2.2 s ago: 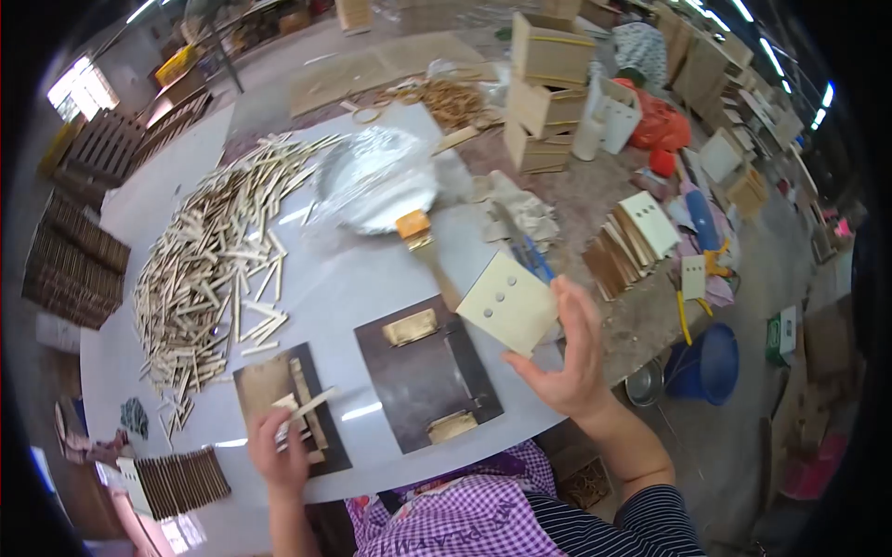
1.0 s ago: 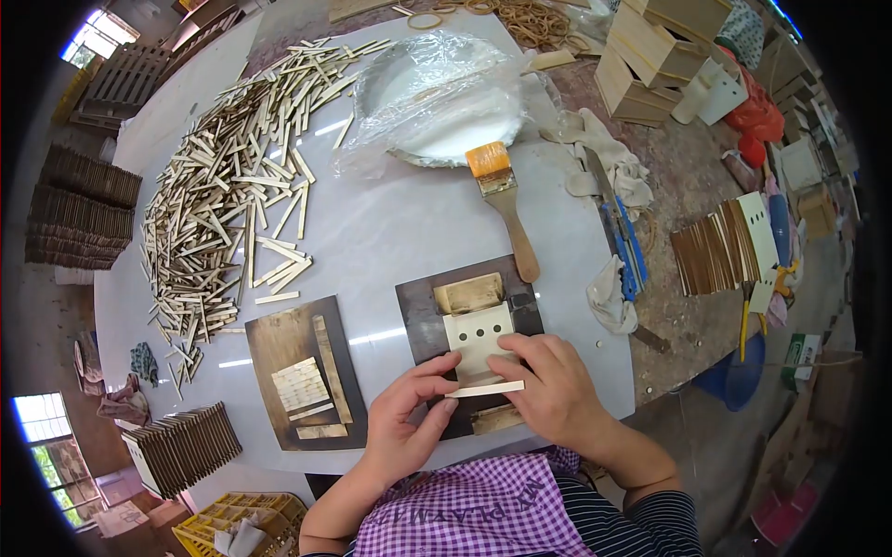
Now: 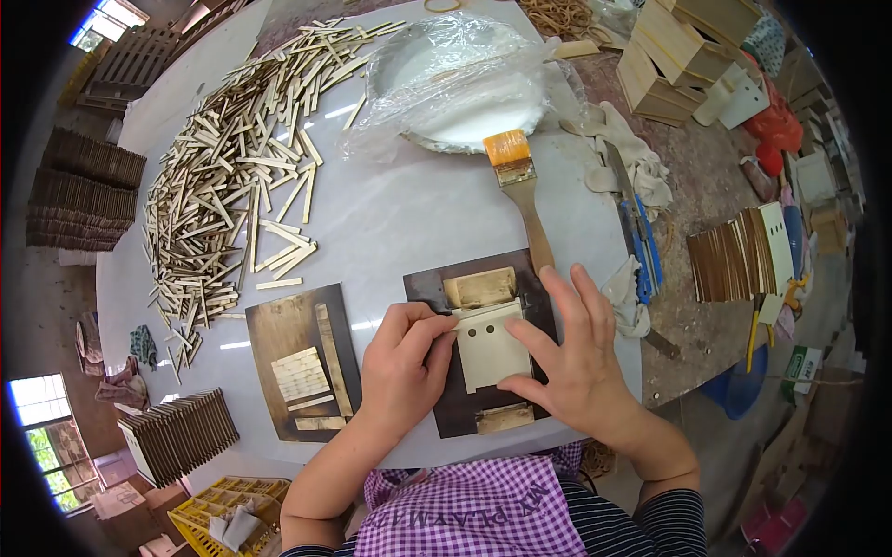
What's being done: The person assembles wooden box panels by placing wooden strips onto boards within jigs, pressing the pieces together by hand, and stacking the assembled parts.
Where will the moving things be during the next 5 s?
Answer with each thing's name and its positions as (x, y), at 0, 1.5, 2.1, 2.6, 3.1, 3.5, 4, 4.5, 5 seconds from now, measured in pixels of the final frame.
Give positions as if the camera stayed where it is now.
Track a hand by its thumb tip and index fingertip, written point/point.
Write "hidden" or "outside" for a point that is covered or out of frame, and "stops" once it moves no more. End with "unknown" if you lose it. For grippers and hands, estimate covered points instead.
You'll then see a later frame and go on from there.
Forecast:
wooden panel with three holes: (493, 348) (498, 344) (497, 346) (494, 373) stops
thin wooden strip: (486, 313) (490, 309) (489, 307) (489, 333) stops
thin wooden strip: (311, 402) (311, 402) (311, 402) (311, 402) (316, 395) (317, 401) (375, 415) (484, 417) (501, 407)
left hand: (443, 335)/(448, 322) (496, 373)/(470, 311) (492, 375)/(466, 317) (453, 408)/(453, 386) (289, 418)/(278, 411) (290, 417)/(289, 415) (352, 453)/(354, 434) (454, 448)/(460, 434) (467, 427)/(475, 413)
right hand: (513, 382)/(517, 326) (507, 382)/(518, 313) (503, 395)/(518, 322) (506, 382)/(519, 362) (391, 462)/(378, 433) (358, 468)/(336, 432) (398, 462)/(381, 425) (470, 441)/(492, 380) (546, 397)/(563, 345)

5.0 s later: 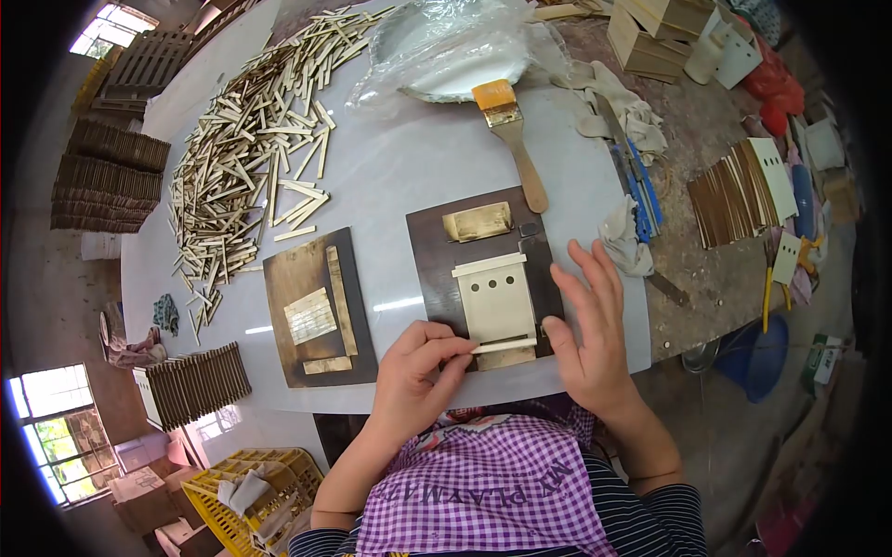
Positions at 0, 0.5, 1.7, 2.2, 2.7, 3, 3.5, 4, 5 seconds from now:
wooden panel with three holes: (496, 302) (495, 301) (496, 299) (496, 299) (454, 306) (447, 308) (427, 318) (366, 345) (412, 333)
thin wooden strip: (489, 265) (489, 265) (489, 265) (489, 264) (447, 266) (433, 276) (415, 289) (355, 313) (406, 299)
thin wooden strip: (503, 345) (503, 338) (506, 336) (503, 337) (460, 343) (459, 341) (439, 351) (380, 375) (423, 366)
left hand: (466, 361)/(473, 344) (459, 350)/(470, 335) (482, 376)/(488, 330) (474, 361)/(467, 302) (424, 317)/(413, 311) (414, 321)/(395, 322) (392, 338)/(370, 342) (335, 367)/(313, 371) (380, 351)/(359, 356)
right hand: (544, 327)/(556, 268) (512, 374)/(504, 343) (511, 370)/(517, 330) (513, 371)/(533, 311) (480, 380)/(484, 321) (538, 349)/(554, 291) (728, 258)/(751, 217) (766, 196)/(777, 174) (776, 207)/(790, 181)

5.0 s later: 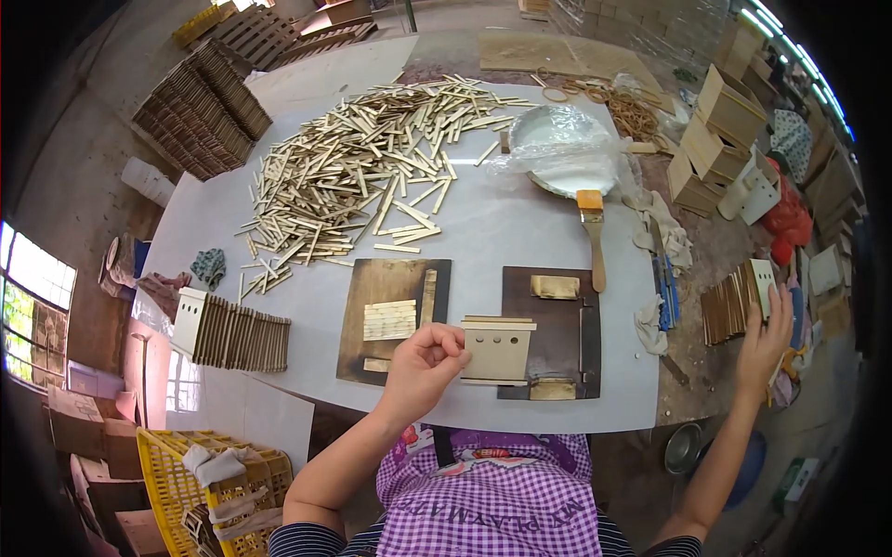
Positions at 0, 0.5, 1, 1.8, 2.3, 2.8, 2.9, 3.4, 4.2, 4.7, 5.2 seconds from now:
wooden panel with three holes: (496, 351) (545, 341) (550, 337) (550, 332) (550, 331) (553, 333) (553, 333) (554, 332) (556, 327) (557, 322) (551, 329)
thin wooden strip: (498, 324) (546, 321) (551, 317) (552, 309) (551, 308) (555, 309) (555, 309) (555, 308) (556, 306) (554, 306) (549, 306)
thin wooden strip: (493, 382) (541, 367) (547, 363) (547, 357) (550, 354) (557, 356) (557, 356) (556, 354) (558, 348) (558, 342) (553, 348)
left hand: (467, 358)/(451, 356) (516, 348)/(505, 344) (524, 344)/(517, 335) (529, 365)/(525, 339) (525, 360)/(519, 343) (534, 381)/(529, 355) (534, 382)/(528, 357) (525, 366)/(525, 349) (523, 364)/(524, 348) unknown
right hand: (761, 305)/(775, 287) (581, 376)/(591, 341) (557, 373)/(569, 339) (551, 368)/(572, 339) (550, 364)/(573, 336) (554, 360)/(578, 333) (555, 358)/(577, 333) (555, 361)/(577, 331) (571, 317)/(584, 306) (568, 315)/(585, 305) (550, 314)/(577, 301)

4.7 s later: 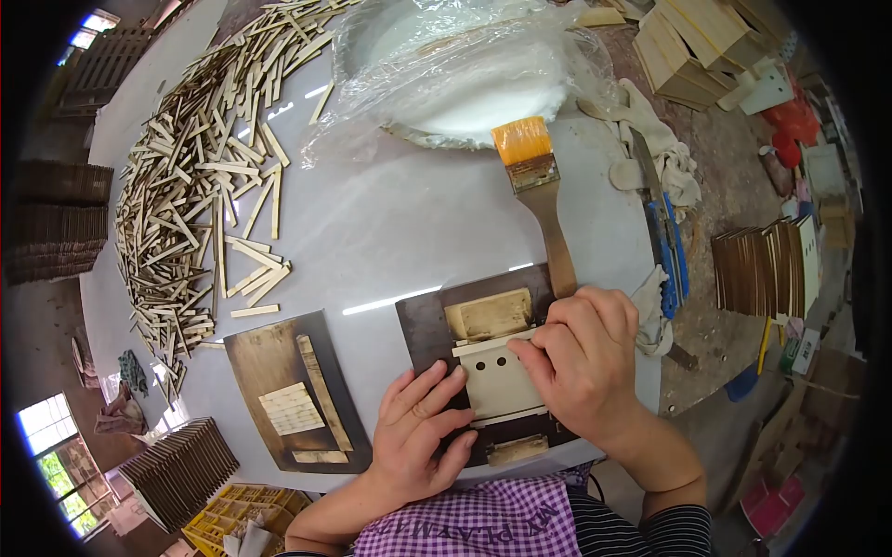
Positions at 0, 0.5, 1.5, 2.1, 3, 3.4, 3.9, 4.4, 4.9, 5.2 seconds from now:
wooden panel with three holes: (503, 379) (497, 383) (502, 374) (501, 376) (490, 384) (490, 386) (490, 380) (497, 379) (431, 410) (426, 418)
thin wooden strip: (495, 343) (486, 343) (497, 339) (497, 339) (488, 344) (482, 344) (486, 347) (498, 349) (427, 378) (412, 399)
thin wooden strip: (509, 416) (503, 417) (512, 416) (512, 416) (499, 420) (503, 417) (500, 424) (496, 425) (435, 454) (440, 454)
right hand: (519, 351)/(544, 344) (491, 356)/(530, 340) (560, 432)/(580, 422) (551, 424)/(569, 422) (494, 378)/(528, 377) (487, 355)/(522, 364) (493, 370)/(522, 372) (526, 421)/(544, 414) (468, 449)/(482, 440) (489, 468)/(504, 461)

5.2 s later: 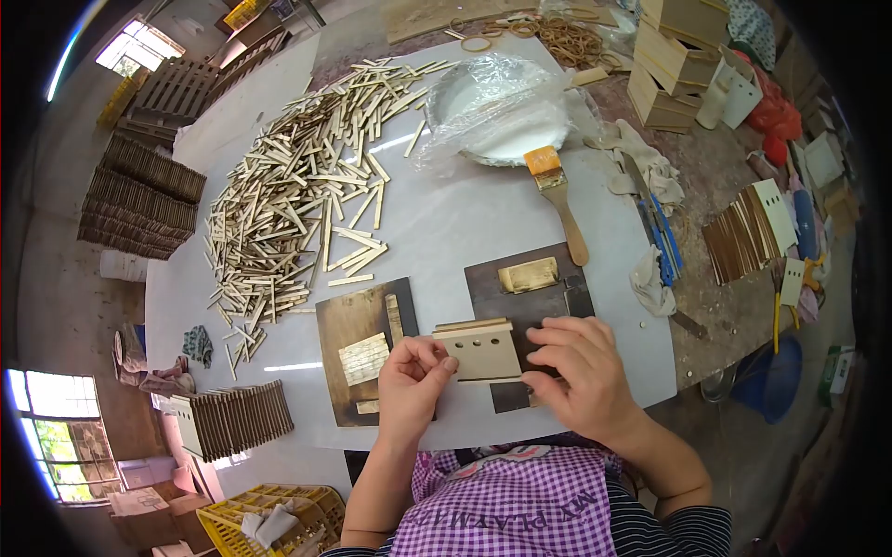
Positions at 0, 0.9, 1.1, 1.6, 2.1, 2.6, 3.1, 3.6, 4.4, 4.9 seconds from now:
wooden panel with three holes: (481, 352) (460, 373) (434, 377) (289, 411) (176, 433) (191, 420) (177, 423) stops
thin wooden strip: (472, 329) (449, 349) (420, 353) (267, 388) (163, 404) (183, 392) (171, 410) hidden hidden hidden
thin wooden strip: (491, 380) (472, 403) (448, 407) (312, 440) (188, 460) (199, 446) hidden hidden hidden hidden
wooden panel with three holes: (775, 214) (775, 214) (775, 214) (766, 192) (762, 182) (767, 187) (568, 324) (541, 328) stops
thin wooden strip: hidden hidden hidden hidden hidden hidden hidden hidden (344, 377) (541, 376)
left hand: (452, 362)/(432, 364) (430, 393)/(410, 402) (407, 396)/(388, 406) (273, 432)/(260, 443) (155, 437)/(149, 434) (171, 416)/(168, 410) (306, 398)/(290, 379) (335, 359)/(332, 353) (356, 365)/(352, 358) (514, 388)/(514, 373)
right hand: (530, 379)/(541, 363) (666, 344)/(677, 339) (728, 299)/(735, 286) (767, 195)/(774, 177) (763, 180)/(765, 165) (771, 195)/(775, 173) (568, 363)/(570, 332) (533, 360)/(551, 318) (561, 374)/(565, 340) (568, 377)/(568, 342)

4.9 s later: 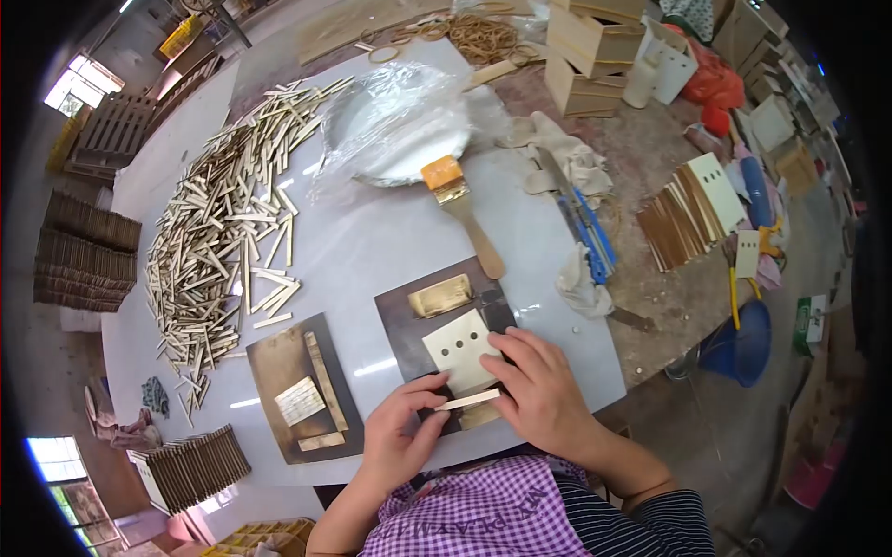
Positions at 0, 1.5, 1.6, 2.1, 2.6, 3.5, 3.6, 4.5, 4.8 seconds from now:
wooden panel with three holes: (464, 352) (453, 338) (452, 336) (453, 340) (456, 344) (465, 342) (466, 342) (462, 369) (443, 375)
thin wooden strip: (467, 400) (447, 388) (440, 376) (452, 322) (443, 315) (450, 313) (450, 313) (456, 334) (434, 346)
left hand: (440, 414)/(436, 401) (431, 402)/(427, 390) (427, 397)/(422, 383) (426, 347)/(423, 331) (413, 338)/(409, 319) (465, 376)/(433, 322) (466, 375)/(433, 321) (431, 411)/(435, 390) (295, 437)/(276, 430)
right hand: (496, 397)/(488, 363) (478, 380)/(482, 345) (479, 380)/(482, 342) (478, 378)/(468, 317) (477, 384)/(463, 323) (477, 381)/(475, 312) (477, 382)/(474, 312) (471, 367)/(486, 353) (436, 413)/(440, 393)

